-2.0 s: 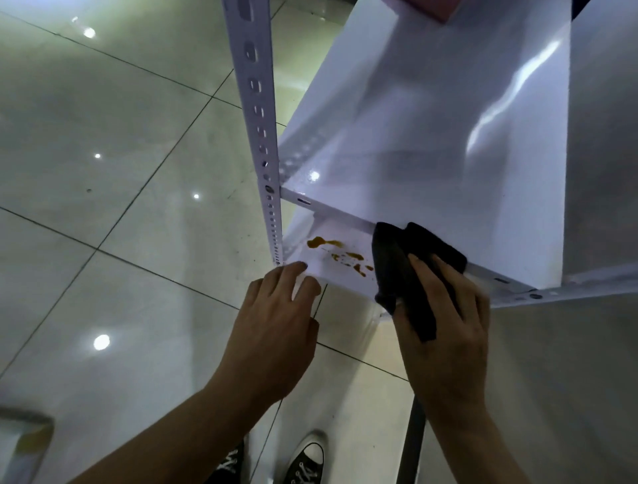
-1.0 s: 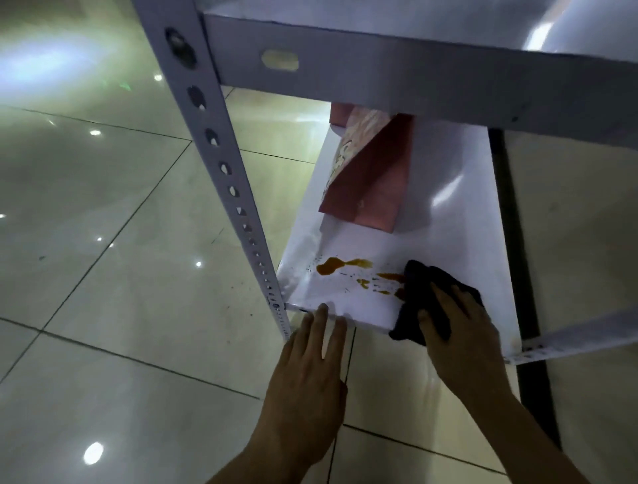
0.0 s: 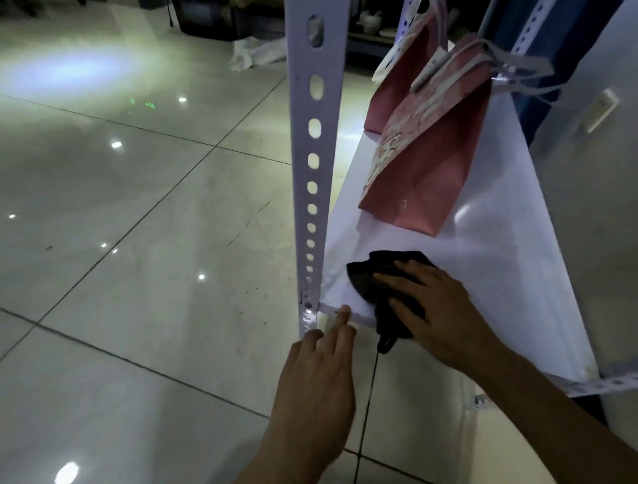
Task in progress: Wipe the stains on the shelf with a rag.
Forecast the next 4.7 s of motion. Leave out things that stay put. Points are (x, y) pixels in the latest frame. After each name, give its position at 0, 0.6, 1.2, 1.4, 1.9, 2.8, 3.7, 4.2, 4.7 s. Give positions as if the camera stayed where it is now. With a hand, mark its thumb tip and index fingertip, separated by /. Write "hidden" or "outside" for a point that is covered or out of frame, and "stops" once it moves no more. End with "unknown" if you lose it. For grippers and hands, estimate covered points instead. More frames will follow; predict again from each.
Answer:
dark cleaning rag: (385, 287) (355, 262) (374, 278) (398, 265) (463, 291) (353, 263) (484, 324) (481, 344) hidden
left hand: (331, 375)/(349, 325) (333, 396)/(353, 357) (330, 398)/(346, 349) (329, 396)/(345, 350) (342, 386)/(348, 323) (355, 384)/(357, 321) (342, 389)/(359, 322) (396, 428)/(392, 358) unknown
right hand: (393, 296)/(378, 274) (357, 266)/(348, 247) (378, 289)/(372, 264) (402, 273)/(398, 253) (464, 310)/(461, 283) (359, 272)/(347, 253) (475, 351)/(486, 312) (495, 385)/(481, 334) unknown

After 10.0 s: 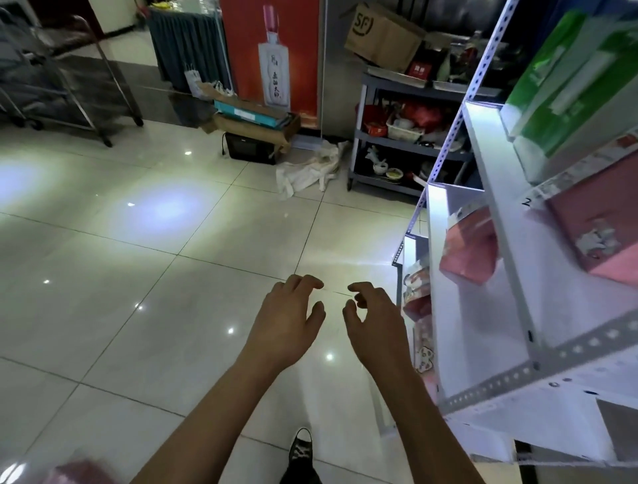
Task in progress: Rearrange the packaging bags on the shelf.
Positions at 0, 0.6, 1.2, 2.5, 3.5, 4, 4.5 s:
left hand: (319, 301)/(321, 282) (271, 173)/(275, 163) (316, 101)/(323, 96) (464, 27)/(478, 25) outside outside outside
right hand: (350, 302)/(348, 287) (305, 179)/(304, 171) (343, 108)/(346, 103) (484, 30)/(494, 23) outside outside outside

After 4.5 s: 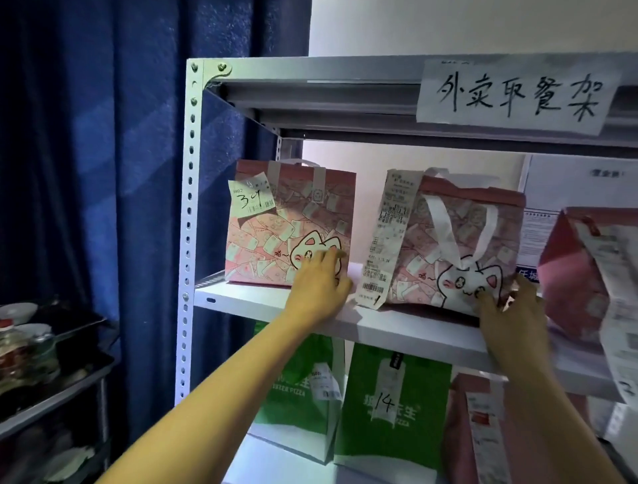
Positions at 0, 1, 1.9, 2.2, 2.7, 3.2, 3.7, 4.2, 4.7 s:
pink patterned cat bag with square label 39: (291, 225) (304, 230) (233, 262) (215, 302) (208, 373) (217, 379) (257, 420) outside outside
pink patterned cat bag with long receipt 1: (449, 247) (446, 248) (407, 240) (358, 234) (305, 222) (307, 222) (298, 230) stops
left hand: (343, 274)/(338, 250) (250, 233)/(250, 244) (114, 260)/(132, 270) (84, 295)/(105, 303) (70, 359)/(88, 365) (84, 368)/(100, 372) (139, 399)/(151, 410) outside outside
right hand: (483, 293)/(511, 278) (501, 297)/(505, 294) (452, 276)/(450, 271) (393, 267)/(385, 261) (334, 257)/(328, 254) (339, 263)/(338, 256) (371, 338)/(364, 329) outside outside

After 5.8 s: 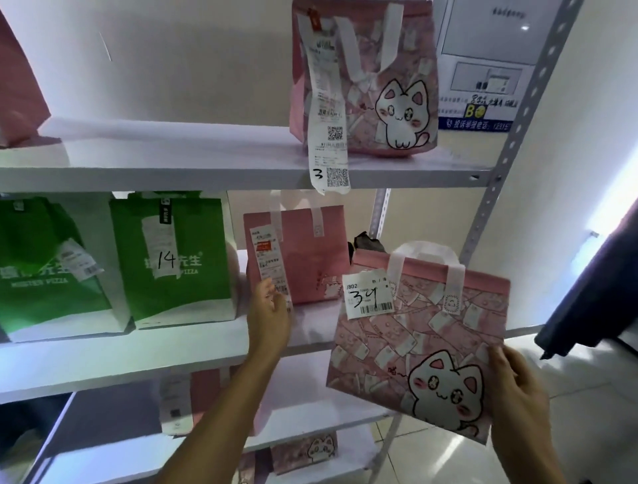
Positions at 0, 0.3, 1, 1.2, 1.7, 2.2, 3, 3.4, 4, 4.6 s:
pink patterned cat bag with square label 39: (421, 341) (420, 323) (426, 302) (428, 297) (418, 294) (373, 277) (330, 263) (342, 268) stops
plain pink bag with long receipt 2: (298, 254) (295, 253) (310, 271) (315, 284) (297, 335) (251, 379) (293, 368) (315, 367) (334, 393) (225, 298)
left hand: (279, 290)/(276, 276) (273, 267)/(251, 248) (287, 271)/(288, 278) (291, 285)/(293, 290) (257, 355)/(256, 361) (167, 420)/(169, 426) (221, 386)/(224, 386) (241, 386)/(245, 390) (247, 431)/(248, 395) outside
right hand: (489, 344)/(474, 344) (484, 322)/(469, 322) (494, 305)/(480, 306) (498, 305)/(485, 304) (501, 298)/(488, 297) (437, 279)/(426, 282) (384, 259)/(377, 258) (394, 322)/(381, 316) (414, 353)/(406, 348) (359, 254)/(349, 239)

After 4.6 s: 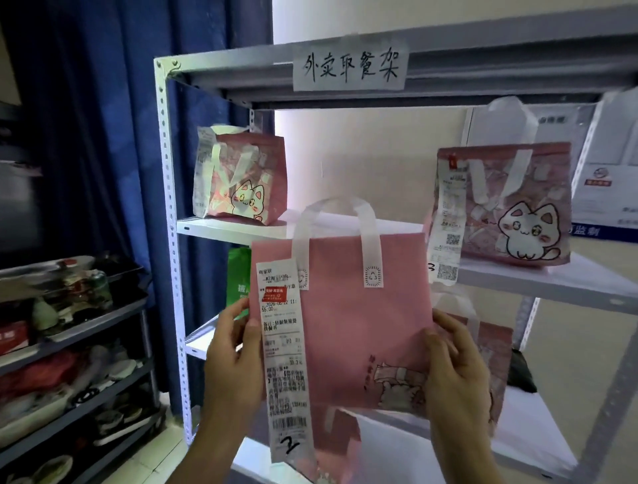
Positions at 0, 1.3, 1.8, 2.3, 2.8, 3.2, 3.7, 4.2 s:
plain pink bag with long receipt 2: (341, 321) (333, 192) stops
left hand: (256, 313)/(260, 295) (286, 204)/(278, 182) (286, 202)/(292, 189) (284, 209)/(293, 190) (288, 203)/(291, 184) (291, 215)/(301, 196) (278, 272)/(290, 261) (262, 320)/(276, 310)
right hand: (430, 323)/(421, 309) (393, 196)/(392, 188) (386, 205)/(389, 193) (380, 206)/(385, 196) (376, 210)/(386, 195) (377, 219)/(384, 201) (343, 269)/(346, 252) (317, 311)/(320, 297)

